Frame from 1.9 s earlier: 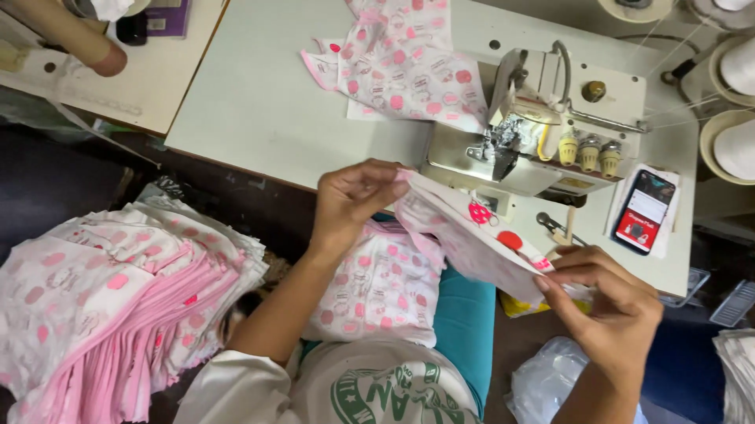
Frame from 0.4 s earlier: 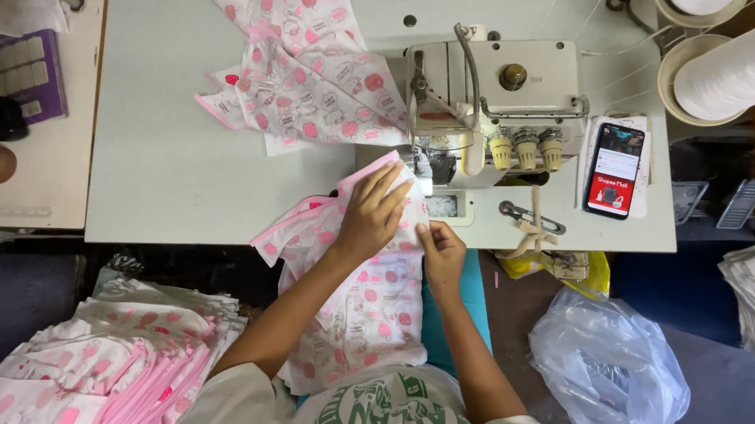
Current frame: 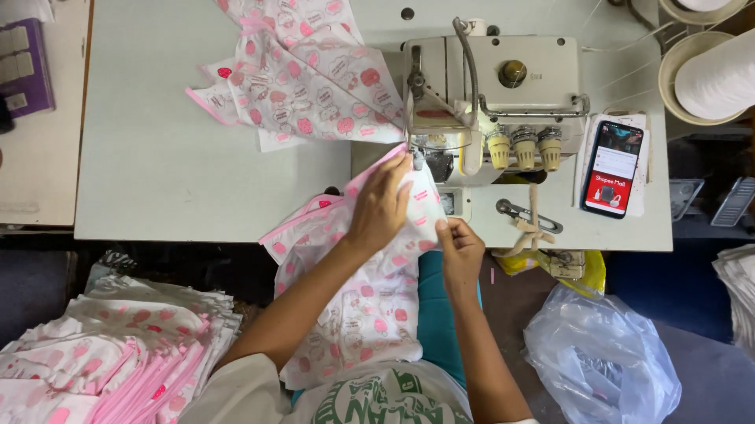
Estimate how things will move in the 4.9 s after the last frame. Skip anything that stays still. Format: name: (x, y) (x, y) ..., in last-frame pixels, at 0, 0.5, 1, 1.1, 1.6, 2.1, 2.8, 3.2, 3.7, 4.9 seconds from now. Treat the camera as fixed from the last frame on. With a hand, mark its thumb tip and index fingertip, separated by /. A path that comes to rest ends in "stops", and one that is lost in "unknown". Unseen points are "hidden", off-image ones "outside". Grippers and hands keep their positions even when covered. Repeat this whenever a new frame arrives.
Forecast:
pink and white printed garment piece: (360, 218) (364, 206) (328, 191) (334, 172) (337, 147) (335, 127) (341, 54) (373, 113) stops
bunch of pink and white printed garments: (295, 80) (295, 80) (295, 80) (295, 80) (295, 80) (247, 75) (279, 70) (258, 107) stops
left hand: (410, 180)/(413, 164) (329, 219)/(318, 198) (399, 172)/(391, 135) (399, 156)/(392, 120) (399, 116)/(388, 80) (334, 117)/(301, 96) (282, 73)/(275, 78) (296, 191)/(308, 189) (395, 254)/(398, 248) (397, 279)/(400, 278)
right hand: (438, 220)/(431, 226) (409, 227)/(410, 233) (420, 218)/(419, 227) (422, 205)/(420, 211) (419, 204)/(412, 217) (478, 221)/(471, 238) (594, 139)/(664, 148) (591, 141)/(656, 149) (587, 146)/(645, 156) (413, 262)/(412, 258)

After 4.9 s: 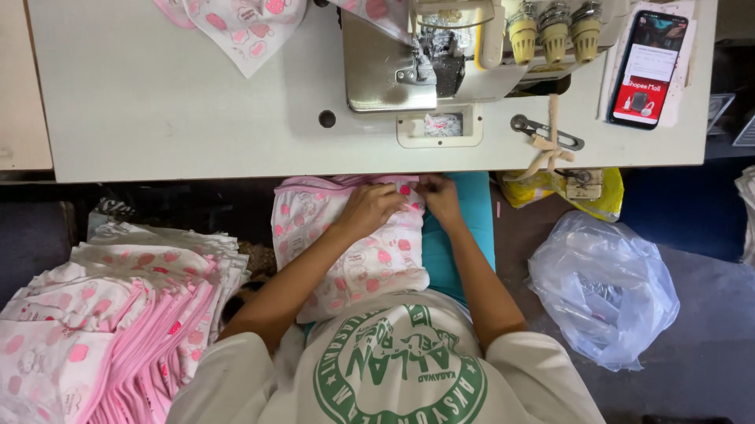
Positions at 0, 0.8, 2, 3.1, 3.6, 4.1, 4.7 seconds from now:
pink and white printed garment piece: (352, 247) (308, 324) (216, 405) (362, 128) (364, 99) (298, 96) (305, 32)
left hand: (400, 204)/(404, 203) (323, 204)/(317, 198) (272, 217)/(261, 203) (437, 99)/(431, 71) (362, 107)/(331, 81) (403, 101)/(387, 51) (392, 26)/outside
right hand: (416, 190)/(415, 185) (379, 264)/(385, 257) (453, 278)/(457, 269) (450, 126)/(448, 128) (414, 124)/(414, 129) (410, 170)/(411, 175) (418, 125)/(418, 141)

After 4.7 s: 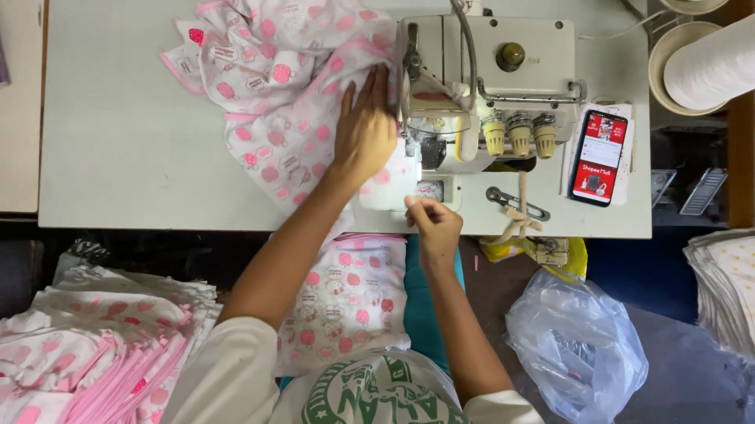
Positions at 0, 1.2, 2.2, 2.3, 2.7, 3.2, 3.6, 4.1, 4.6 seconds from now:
pink and white printed garment piece: (324, 141) hidden (327, 46) stops
pink and white printed garment piece: (348, 300) (348, 300) (334, 305) (333, 304) (333, 309) (342, 326) (321, 341) (308, 363) (333, 288)
right hand: (408, 198)/(408, 211) (442, 245)/(442, 267) (397, 243)/(398, 239) (393, 241)/(394, 233) (387, 247)/(388, 239) (396, 275)/(405, 268) (361, 327)/(363, 326) (376, 365)/(385, 361) (417, 264)/(427, 257)

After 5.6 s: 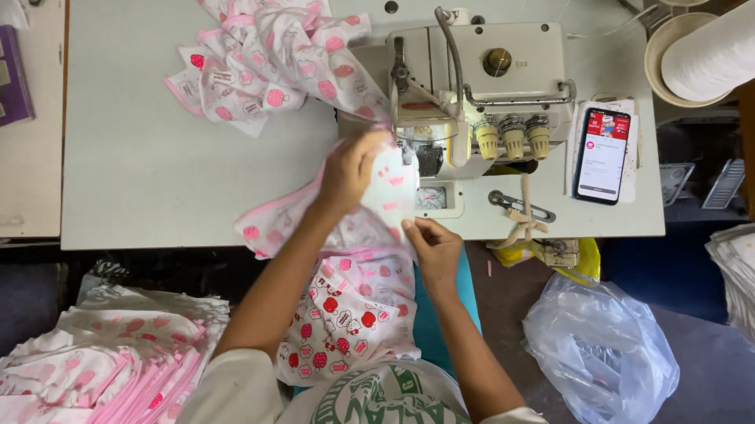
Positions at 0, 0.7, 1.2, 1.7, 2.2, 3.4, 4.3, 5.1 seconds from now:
pink and white printed garment piece: (348, 212) (322, 197) (322, 147) (327, 144) (312, 105) (324, 83) stops
bunch of pink and white printed garments: (236, 77) (236, 77) (236, 77) (249, 65) (234, 98) (223, 82) stops
left hand: (377, 147)/(382, 136) (392, 196)/(378, 160) (374, 107)/(366, 72) (311, 124)/(272, 102) (244, 97)/(247, 85) (391, 259)/(392, 253) (387, 292)/(387, 291) (340, 286)/(338, 280)
right hand: (405, 220)/(408, 219) (403, 245)/(404, 248) (406, 185)/(413, 209) (440, 230)/(446, 257) (448, 259)/(451, 280) (382, 361)/(370, 352) (400, 254)/(397, 249) (381, 339)/(386, 333)

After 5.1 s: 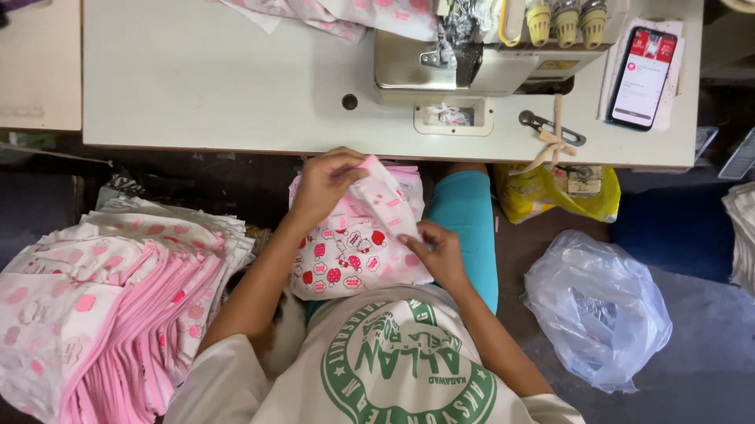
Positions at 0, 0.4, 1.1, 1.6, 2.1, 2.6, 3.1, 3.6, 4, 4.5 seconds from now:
pink and white garment piece with red strawberries: (360, 233) (236, 316) (309, 154) (378, 95) (400, 91) (382, 51) (374, 14) outside outside outside
bunch of pink and white printed garments: (295, 16) (295, 16) (295, 16) (295, 16) (295, 16) (295, 16) (295, 16) outside outside outside
left hand: (372, 173)/(370, 167) (206, 164)/(190, 161) (290, 83)/(252, 76) (427, 52)/(425, 55) (423, 67)/(427, 52) (330, 79)/(310, 52) (423, 33)/outside outside outside unknown
right hand: (403, 241)/(408, 235) (387, 246)/(391, 235) (442, 233)/(470, 230) (436, 112)/(442, 114) (446, 128)/(448, 127) (431, 123)/(431, 127) (446, 105)/(444, 118) (456, 93)/(467, 125) (492, 159)/(494, 185) (474, 187)/(478, 208)

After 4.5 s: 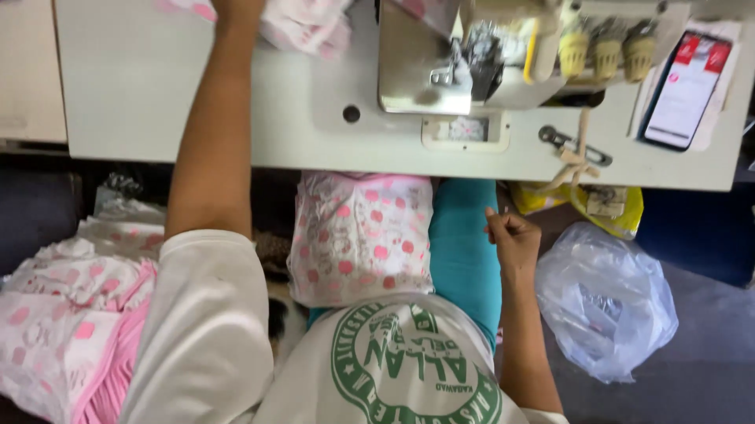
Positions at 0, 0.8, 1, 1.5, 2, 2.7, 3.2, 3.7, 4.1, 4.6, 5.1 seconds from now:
pink and white garment piece with red strawberries: (304, 6) (302, 58) stops
pink and white printed garment piece: (360, 239) (361, 249) (363, 248) (363, 251) (367, 251) (335, 260) (309, 260) (385, 261) (386, 189) (384, 153) (388, 129)
bunch of pink and white printed garments: outside (198, 18) stops
right hand: (486, 213)/(489, 237) (438, 201)/(438, 200) (439, 199)/(439, 197) (420, 191)/(419, 186) (423, 200)/(426, 191) (372, 284)/(375, 279) (410, 318)/(411, 306) (475, 304)/(484, 306) (460, 203)/(477, 187) (474, 148)/(473, 149) (448, 133)/(445, 142)

